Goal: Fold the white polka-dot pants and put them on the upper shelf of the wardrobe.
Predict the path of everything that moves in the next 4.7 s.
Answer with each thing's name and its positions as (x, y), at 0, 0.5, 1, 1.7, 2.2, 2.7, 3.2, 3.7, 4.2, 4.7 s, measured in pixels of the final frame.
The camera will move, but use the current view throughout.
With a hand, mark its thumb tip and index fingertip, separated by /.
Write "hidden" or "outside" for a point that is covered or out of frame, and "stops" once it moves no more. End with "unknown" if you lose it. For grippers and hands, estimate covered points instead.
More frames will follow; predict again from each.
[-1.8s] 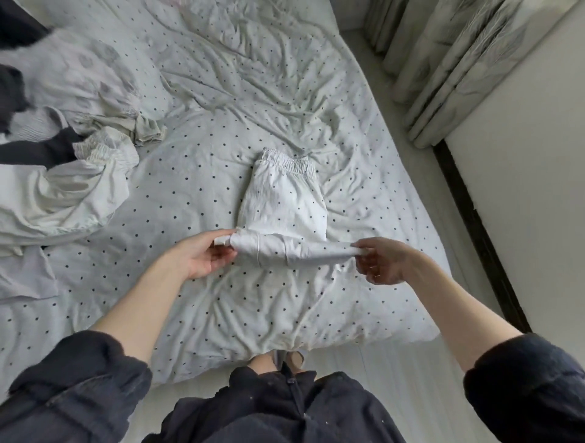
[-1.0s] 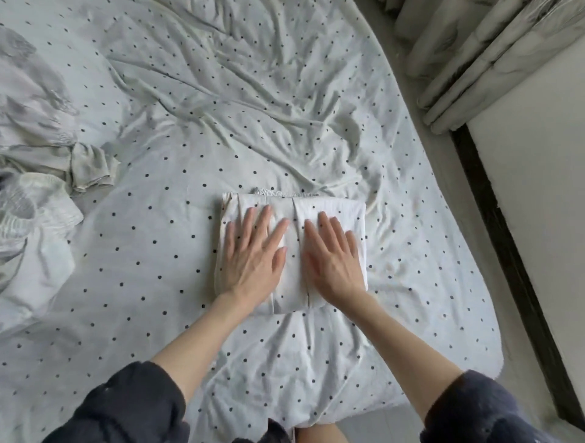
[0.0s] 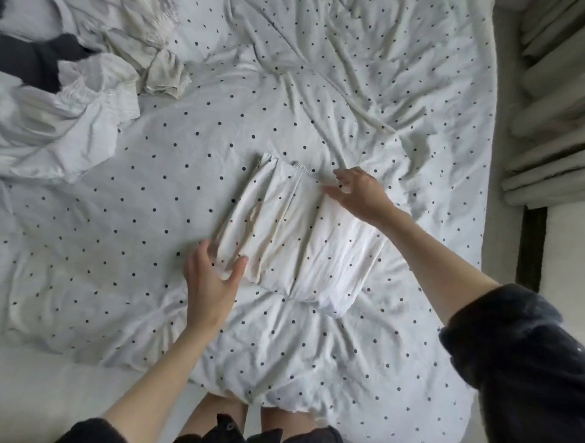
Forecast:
white polka-dot pants: (300, 237) (282, 235) (279, 234) (353, 298) outside hidden hidden hidden hidden hidden
left hand: (247, 257)/(222, 246) (220, 207)/(214, 212) (229, 225)/(230, 222) (292, 227)/(302, 213) outside unknown
right hand: (324, 186)/(335, 178) (324, 205)/(334, 209) (330, 220)/(329, 216) (459, 326)/(464, 330) unknown

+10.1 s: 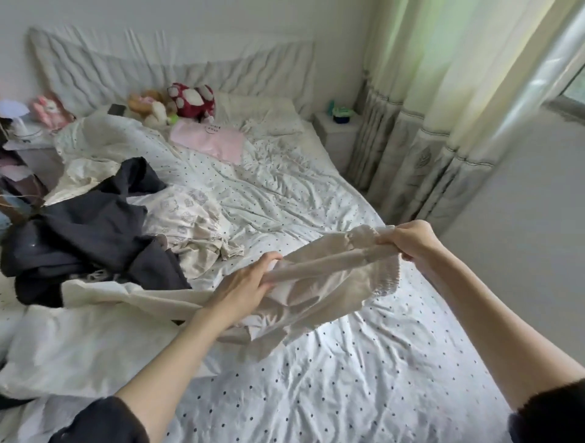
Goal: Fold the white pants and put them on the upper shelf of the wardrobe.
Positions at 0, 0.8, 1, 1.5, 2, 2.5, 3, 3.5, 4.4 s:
plain white pants: (256, 315) (323, 207) (312, 239) (286, 284) (290, 302) (285, 312) (297, 275) (285, 296) (286, 296)
left hand: (275, 280)/(283, 259) (310, 134)/(309, 132) (338, 197)/(340, 194) (356, 295)/(358, 298) (275, 258)/(275, 254) (277, 289)/(275, 280) (273, 226)/(273, 219) (232, 273)/(246, 266) (201, 344)/(218, 326)
right hand: (375, 241)/(387, 243) (387, 148)/(403, 145) (398, 194)/(408, 190) (417, 298)/(418, 300) (330, 239)/(326, 239) (318, 279)/(316, 270) (332, 228)/(332, 227) (292, 274)/(293, 277) (276, 323)/(277, 325)

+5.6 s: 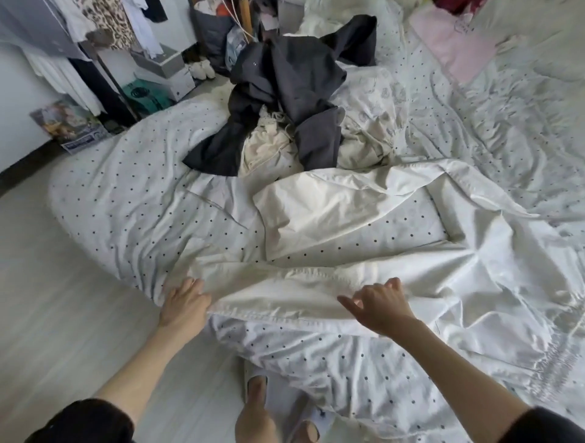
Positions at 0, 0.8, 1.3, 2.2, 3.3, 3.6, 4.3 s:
plain white pants: (402, 269) (338, 262) (353, 238) (420, 113) (370, 154) (361, 145) (354, 144)
left hand: (205, 306)/(207, 304) (204, 230)/(202, 234) (256, 202)/(257, 180) (273, 40)/(290, 36) (225, 124)/(238, 122) (253, 110)/(240, 104) (247, 116)/(249, 104)
right hand: (339, 294)/(355, 303) (271, 251)/(275, 253) (301, 213)/(304, 198) (369, 112)/(373, 99) (310, 136)/(313, 139) (326, 118)/(334, 111) (308, 132)/(314, 123)

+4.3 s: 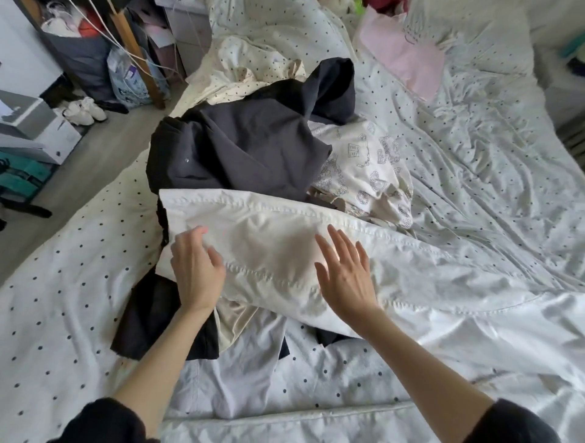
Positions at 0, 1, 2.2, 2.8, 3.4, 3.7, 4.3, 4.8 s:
plain white pants: (420, 301) (475, 353) (537, 424) outside outside (534, 361) (579, 369) (529, 361)
left hand: (208, 253)/(205, 232) (509, 328)/(502, 299) outside outside outside/(582, 328) (530, 305)/(521, 303) (534, 310)/(517, 297) (460, 381)/(450, 378)
right hand: (319, 263)/(318, 239) outside/(584, 411) outside outside outside outside outside (556, 346)/(536, 333)

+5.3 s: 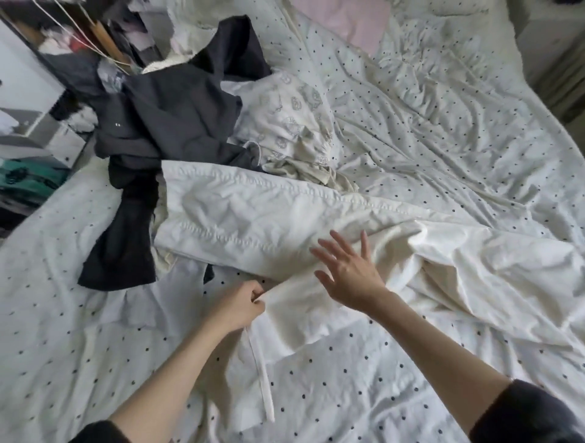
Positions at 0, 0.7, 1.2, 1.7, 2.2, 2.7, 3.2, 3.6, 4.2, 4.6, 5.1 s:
plain white pants: (356, 260) (322, 228) (339, 231) (341, 237) (368, 251) (367, 253) (359, 256) (348, 251) (302, 233) (307, 219) (411, 250)
left hand: (260, 299)/(261, 302) (192, 152)/(199, 154) (241, 213)/(246, 194) (302, 251)/(307, 239) (312, 280)/(345, 258) (298, 285)/(319, 258) (340, 220)/(343, 198) (237, 212)/(236, 190) (177, 207)/(175, 205) (177, 192)/(186, 185) (327, 240)/(333, 233)
right hand: (313, 267)/(309, 245) (300, 185)/(314, 177) (280, 237)/(288, 219) (358, 283)/(357, 264) (427, 298)/(423, 294) (415, 275)/(419, 257) (403, 245)/(411, 224) (294, 250)/(302, 239) (215, 245)/(216, 228) (233, 203)/(231, 193) (341, 211)/(335, 211)

